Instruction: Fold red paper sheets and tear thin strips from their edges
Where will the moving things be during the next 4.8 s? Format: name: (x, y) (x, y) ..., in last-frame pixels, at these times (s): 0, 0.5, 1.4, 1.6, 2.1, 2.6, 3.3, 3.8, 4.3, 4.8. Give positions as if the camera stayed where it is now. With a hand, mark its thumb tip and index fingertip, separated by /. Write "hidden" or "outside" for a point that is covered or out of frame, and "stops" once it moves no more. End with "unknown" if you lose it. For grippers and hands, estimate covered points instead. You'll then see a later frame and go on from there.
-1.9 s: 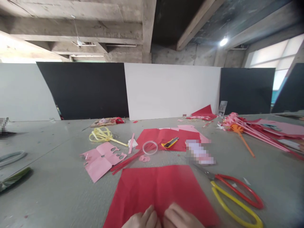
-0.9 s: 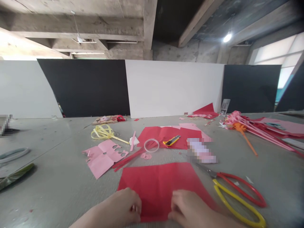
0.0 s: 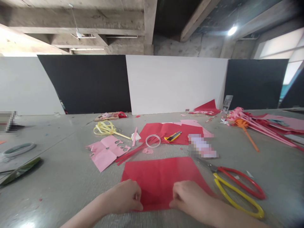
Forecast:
left hand: (139, 207)/(136, 212) (139, 207)/(135, 212) (159, 217)/(168, 200) (157, 217)/(168, 200) (159, 216)/(169, 201) (157, 217)/(169, 200) (160, 220)/(167, 202) (159, 214)/(169, 201) (161, 218)/(177, 203) (163, 218)/(177, 202)
right hand: (173, 202)/(178, 204) (173, 201)/(178, 204) (172, 200)/(178, 202) (171, 201)/(178, 201) (176, 202)/(181, 199) (184, 199)/(187, 202) (183, 198)/(192, 201) (188, 198)/(195, 203) (194, 200)/(202, 204) (198, 200)/(205, 205)

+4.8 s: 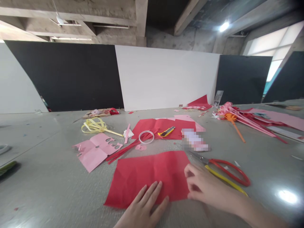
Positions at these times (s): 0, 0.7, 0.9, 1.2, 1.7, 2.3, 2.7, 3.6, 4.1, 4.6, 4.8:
smartphone: (194, 140) (194, 140) (194, 140) (193, 139) (197, 138) (201, 137) stops
left hand: (156, 214)/(170, 198) (156, 211)/(169, 197) (157, 211)/(169, 198) (158, 210)/(168, 198) (159, 209)/(168, 197) (154, 210)/(166, 195) (152, 210)/(167, 192) outside/(170, 194) outside/(170, 194) outside/(170, 195) outside/(169, 196)
right hand: (191, 194)/(197, 197) (196, 194)/(203, 195) (192, 189)/(194, 181) (193, 145)/(202, 134) unknown

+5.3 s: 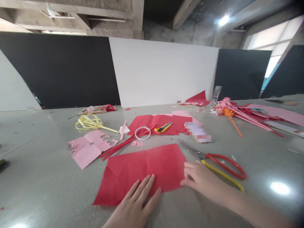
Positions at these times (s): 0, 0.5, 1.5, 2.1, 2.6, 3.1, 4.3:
left hand: (145, 214)/(163, 191) (151, 207)/(163, 189) (178, 206)/(181, 183) (179, 210)/(183, 185) (179, 209)/(183, 184) (179, 210)/(183, 185) (139, 193)/(141, 198)
right hand: (180, 180)/(190, 183) (182, 181)/(190, 182) (191, 178)/(195, 182) (191, 172)/(197, 173) (186, 176)/(189, 171) (193, 175)/(199, 165) (178, 189)/(177, 190)

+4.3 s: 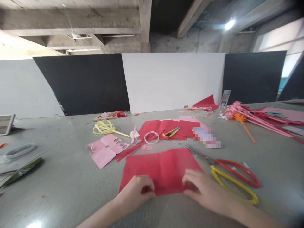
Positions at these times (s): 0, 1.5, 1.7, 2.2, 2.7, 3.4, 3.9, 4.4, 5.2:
left hand: (151, 192)/(153, 196) (154, 194)/(158, 192) (166, 214)/(174, 191) outside/(175, 192) outside/(178, 193) (171, 225)/(178, 193) (163, 218)/(172, 190) (147, 189)/(151, 195) (149, 190)/(149, 197)
right hand: (187, 190)/(187, 191) (178, 188)/(180, 191) (178, 187)/(180, 192) (181, 187)/(181, 187) (182, 186)/(181, 186) (182, 188)/(182, 188) (182, 186)/(183, 186) (187, 183)/(185, 184) (178, 187)/(173, 191)

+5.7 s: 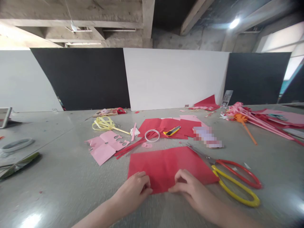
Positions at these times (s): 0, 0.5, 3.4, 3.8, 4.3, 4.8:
red paper sheet: (163, 169) (165, 168) (157, 170) (158, 169) (160, 167) (160, 166)
left hand: (148, 188)/(148, 193) (174, 226)/(173, 188) (152, 208)/(151, 199) (149, 191)/(151, 191) (167, 189)/(170, 190) (161, 190)/(166, 185)
right hand: (179, 189)/(170, 194) (178, 189)/(172, 196) (190, 190)/(183, 194) (188, 182)/(192, 186) (188, 185)/(184, 187) (184, 192)/(179, 196)

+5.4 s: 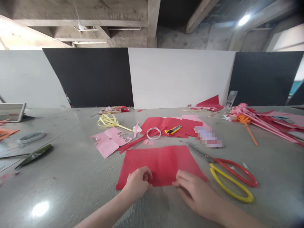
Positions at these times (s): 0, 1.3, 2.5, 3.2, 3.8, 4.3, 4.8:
left hand: (147, 187)/(150, 181) (118, 187)/(126, 177) unknown
right hand: (181, 186)/(176, 191) (180, 185)/(177, 192) (197, 184)/(197, 181) (205, 182)/(211, 182) (213, 182)/(217, 183) (213, 182)/(215, 182) (201, 176)/(200, 177)

